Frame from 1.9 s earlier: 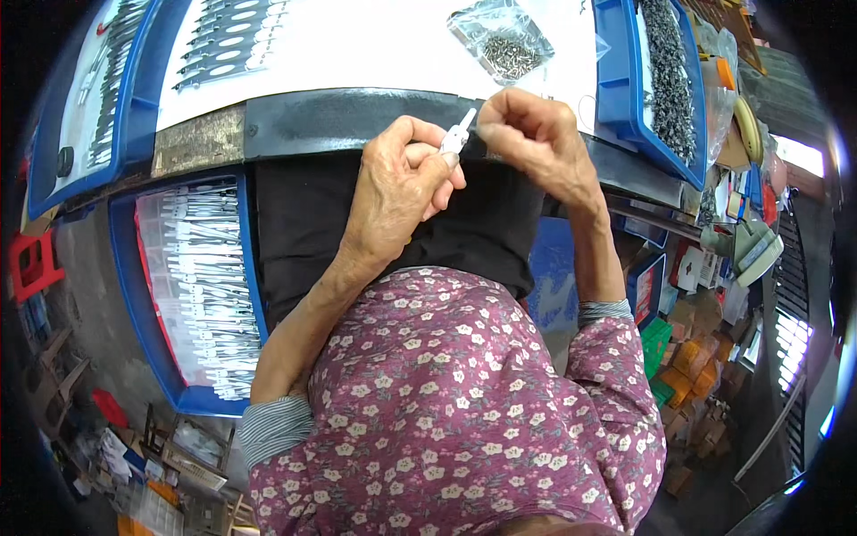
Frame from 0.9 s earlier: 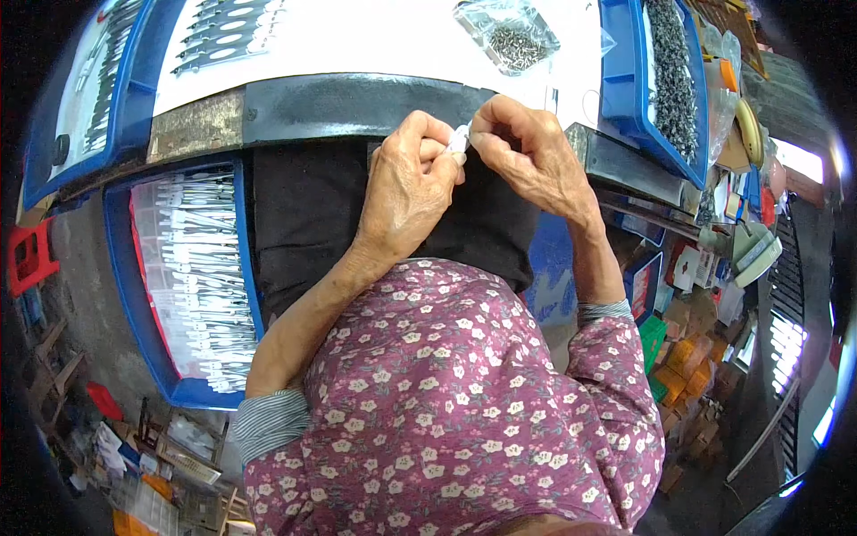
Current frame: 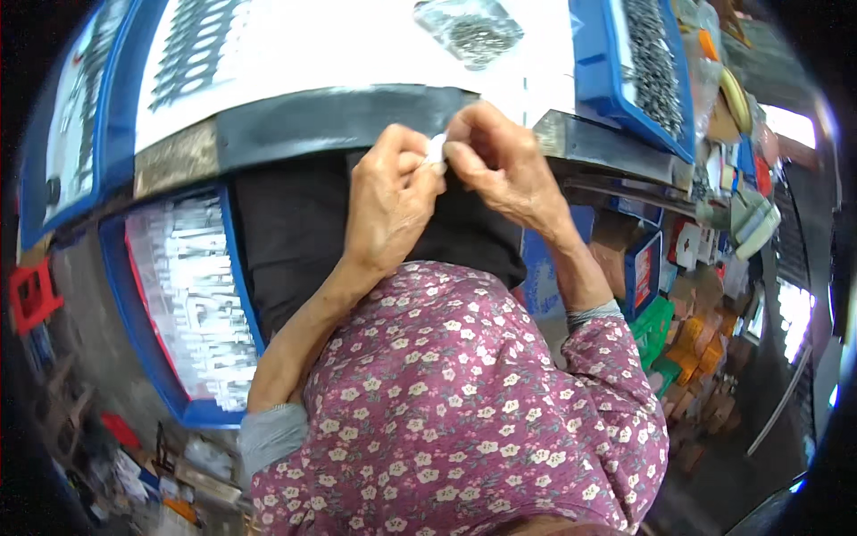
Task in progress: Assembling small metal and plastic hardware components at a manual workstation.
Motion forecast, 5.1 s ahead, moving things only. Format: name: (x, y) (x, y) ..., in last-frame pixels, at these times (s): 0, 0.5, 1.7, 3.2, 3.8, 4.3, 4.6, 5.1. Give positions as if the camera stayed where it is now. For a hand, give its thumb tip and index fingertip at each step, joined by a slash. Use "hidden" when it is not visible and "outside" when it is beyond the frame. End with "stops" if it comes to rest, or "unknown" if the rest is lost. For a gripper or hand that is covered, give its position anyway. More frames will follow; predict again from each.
metal drawing compass with white cap: (435, 153) (437, 172) (422, 173) outside outside outside outside outside
left hand: (433, 166)/(428, 161) (439, 178)/(431, 182) (418, 174)/(408, 183) (317, 90)/(310, 62) (331, 90)/(327, 64) (330, 93)/(331, 67) (330, 91)/(331, 69) (329, 98)/(334, 67)
right hand: (451, 147)/(454, 139) (439, 173)/(436, 161) (431, 172)/(418, 165) outside outside outside outside outside

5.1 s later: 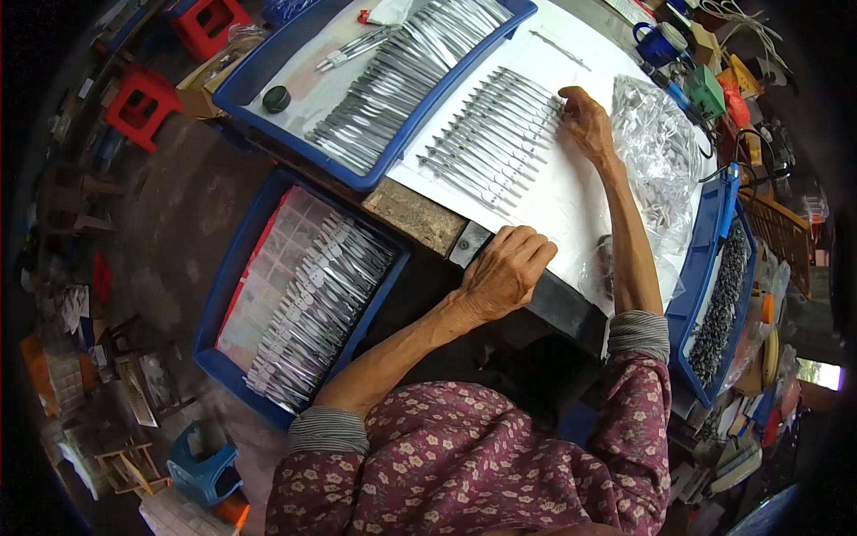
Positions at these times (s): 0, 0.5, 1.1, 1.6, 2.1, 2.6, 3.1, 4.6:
tapered metal compass leg: hidden hidden hidden (314, 125) (317, 110) (309, 77) (285, 32) (536, 332)
metal compass leg with thumbscrew: hidden hidden hidden hidden hidden hidden (693, 317) (558, 341)
left hand: (532, 264)/(550, 249) (530, 251)/(544, 243) (318, 110)/(317, 108) (306, 110)/(304, 104) (320, 89)/(319, 86) (309, 62)/(312, 51) (275, 40)/(292, 18) (551, 316)/(559, 317)
right hand: (567, 115)/(562, 96) (578, 112)/(573, 93) (619, 241)/(614, 222) (607, 325)/(613, 310) (693, 324)/(697, 312) (685, 315)/(687, 312) (701, 307)/(709, 304) (550, 340)/(570, 320)

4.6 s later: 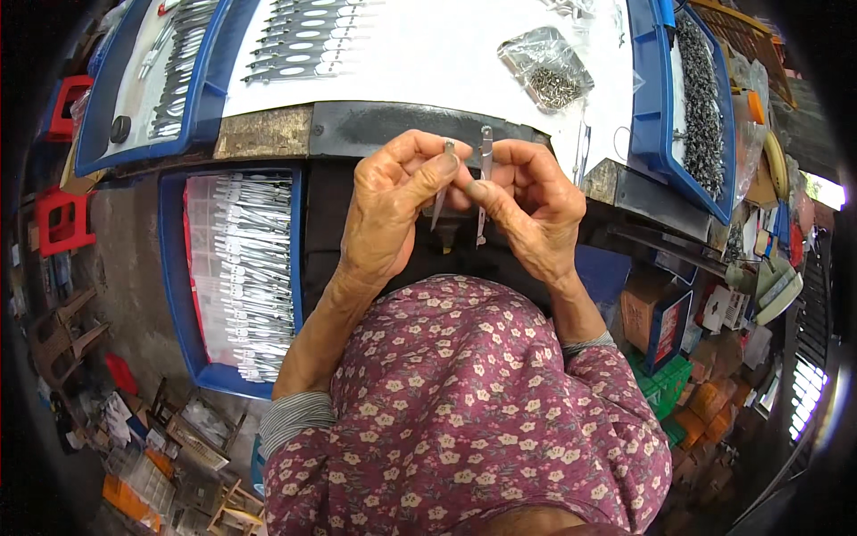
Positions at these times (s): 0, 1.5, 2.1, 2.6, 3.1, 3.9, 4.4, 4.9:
tapered metal compass leg: (442, 185) (458, 209) (457, 221) (488, 189) (489, 162) (483, 160) (477, 161) (488, 173)
metal compass leg with thumbscrew: (483, 185) (466, 213) (463, 226) (493, 194) (494, 166) (487, 165) (482, 166) (493, 178)
left hand: (450, 157)/(467, 155) (462, 178)/(459, 178) (471, 183)/(472, 189) (493, 197)/(492, 201) (512, 177)/(505, 160) (480, 171)/(480, 159) (477, 173)/(476, 158) (487, 183)/(485, 166)
right hand: (471, 189)/(487, 153) (458, 205)/(465, 156) (487, 175)/(469, 159) (533, 156)/(510, 147) (517, 150)/(509, 141) (552, 14)/(547, 7) (561, 7)/outside (576, 13)/outside

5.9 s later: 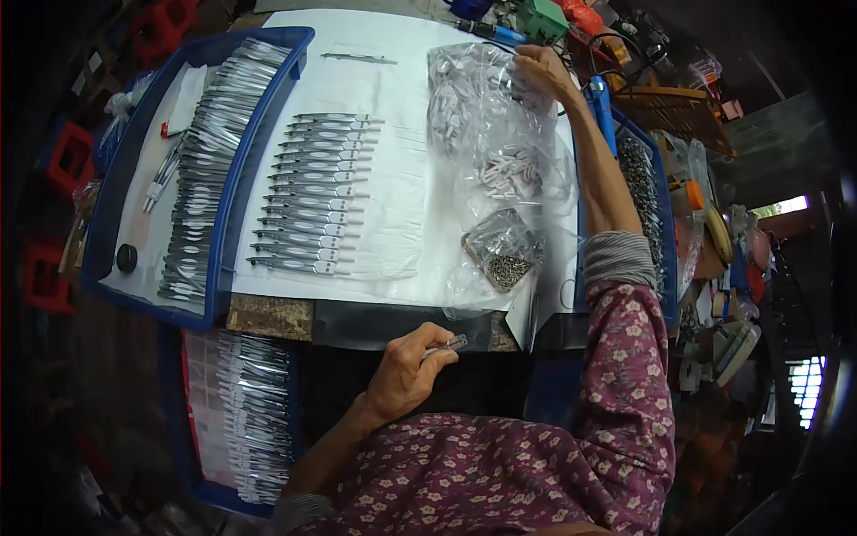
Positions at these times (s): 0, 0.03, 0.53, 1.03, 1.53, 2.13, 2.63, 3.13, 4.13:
clear plastic bag of white caps: (491, 127) (490, 126) (488, 126) (488, 124) (486, 122) (493, 130) (494, 137) (510, 141) (483, 158)
right hand: (520, 58)/(518, 52) (515, 60)/(513, 54) (511, 65)/(512, 57) (513, 56)/(514, 57) (540, 51)/(538, 49) (569, 55)/(573, 46) (588, 65)/(590, 60) (589, 48)/(594, 46) (516, 126)/(510, 118)

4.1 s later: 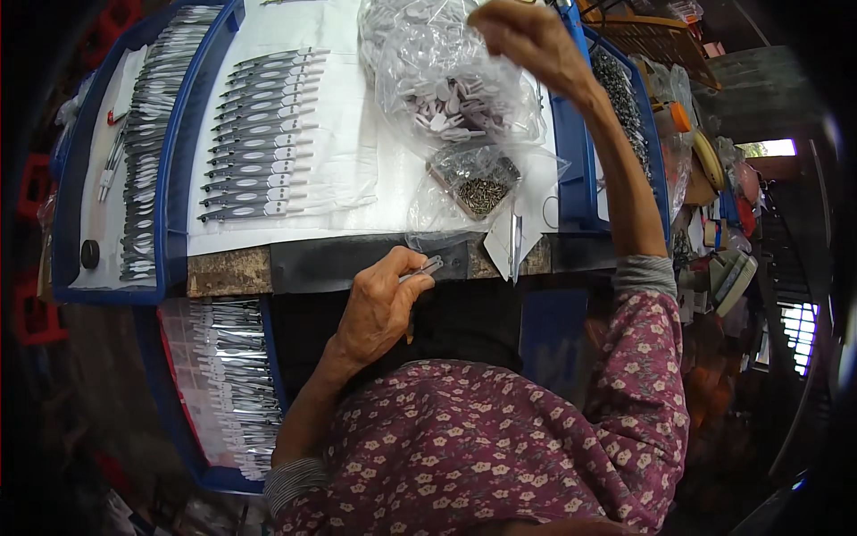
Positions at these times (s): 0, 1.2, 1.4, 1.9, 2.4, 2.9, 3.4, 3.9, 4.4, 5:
tapered metal compass leg: (419, 271) (419, 276) (417, 275) (421, 277) (417, 270) (416, 274) (417, 279) (415, 288) (409, 337) (420, 380)
metal compass leg with thumbscrew: (423, 275) (423, 280) (421, 278) (425, 282) (422, 273) (421, 276) (422, 282) (420, 291) (410, 341) (421, 383)
clear plastic bag of white caps: (449, 70) (455, 56) (452, 57) (469, 130) stops
white plastic compass cap: hidden hidden hidden (492, 92) (469, 197) (446, 256) (455, 253) (451, 267) (432, 331) (440, 375)
left hand: (426, 276)/(422, 269) (426, 283)/(422, 276) (424, 283)/(420, 276) (428, 284)/(424, 277) (430, 274)/(427, 264) (429, 279)/(422, 270) (429, 286)/(421, 277) (424, 296)/(417, 284) (413, 344)/(412, 334) (431, 387)/(426, 375)
right hand: (482, 34)/(475, 28) (431, 101)/(436, 88) (460, 84)/(466, 70) (494, 66)/(498, 70) (479, 183)/(473, 179) (467, 236)/(454, 239) (481, 237)/(467, 237) (472, 253)/(461, 254) (448, 325)/(434, 315) (446, 382)/(445, 370)

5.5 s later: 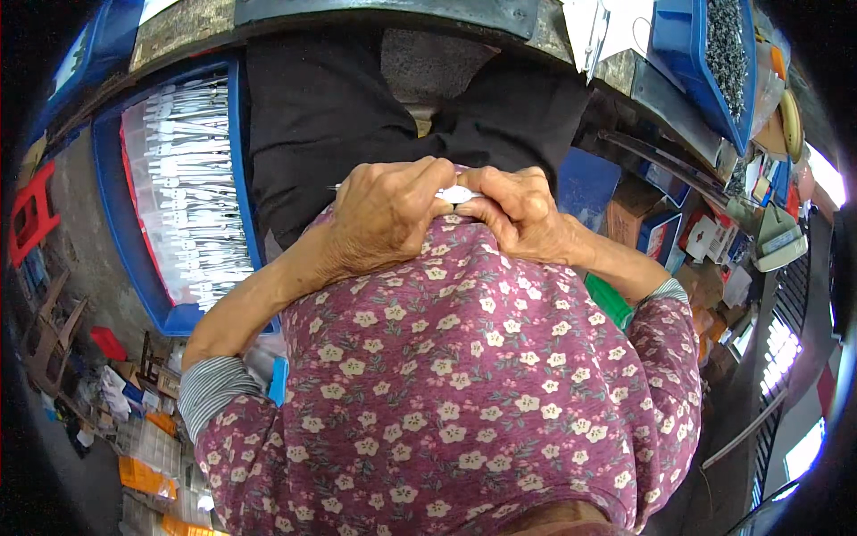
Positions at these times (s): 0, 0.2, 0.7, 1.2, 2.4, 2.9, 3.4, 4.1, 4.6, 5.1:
tapered metal compass leg: hidden hidden hidden hidden (446, 77) (447, 58) (479, 27) hidden hidden hidden
metal compass leg with thumbscrew: hidden hidden hidden hidden (449, 82) (450, 63) (482, 30) hidden hidden hidden
white plastic compass cap: (458, 194) (458, 194) (459, 195) (459, 192) (487, 73) (504, 43) (515, 15) outside (496, 3) (473, 14)
left hand: (445, 201)/(439, 187) (447, 200)/(441, 187) (445, 197)/(443, 186) (446, 199)/(440, 186) (469, 89)/(467, 66) (491, 64)/(484, 46) (513, 41)/(503, 26) (483, 10)/(482, 2) (481, 18)/(476, 9) (463, 28)/(463, 26)
right hand: (462, 207)/(465, 188) (462, 208)/(467, 190) (461, 208)/(465, 191) (464, 206)/(463, 181) outside outside outside (517, 8)/(517, 3) (511, 15)/(514, 6) outside

